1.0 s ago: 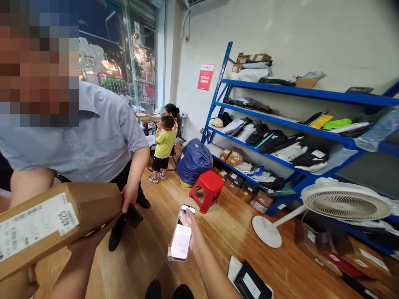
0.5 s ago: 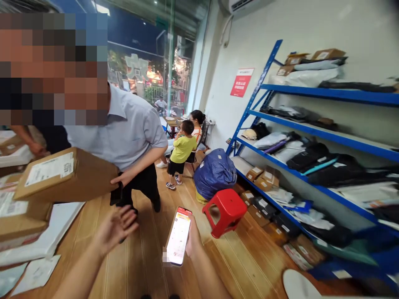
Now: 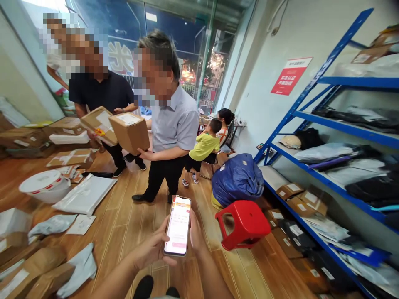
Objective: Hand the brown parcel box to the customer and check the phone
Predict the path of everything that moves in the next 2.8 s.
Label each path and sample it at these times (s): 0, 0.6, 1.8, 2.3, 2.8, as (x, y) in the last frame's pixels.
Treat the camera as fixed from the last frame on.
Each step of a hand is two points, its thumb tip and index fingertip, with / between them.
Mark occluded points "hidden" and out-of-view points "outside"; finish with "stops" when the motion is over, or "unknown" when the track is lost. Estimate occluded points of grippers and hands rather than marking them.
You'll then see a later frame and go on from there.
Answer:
smartphone: (178, 225) (174, 225) (169, 225) (168, 226) (165, 224)
left hand: (169, 239)/(172, 215) (166, 243)/(168, 211) (160, 244)/(164, 210) (153, 250)/(165, 214) (153, 242)/(159, 208)
right hand: (191, 208)/(179, 212) (176, 242)/(175, 216) (166, 235)/(170, 216) unknown

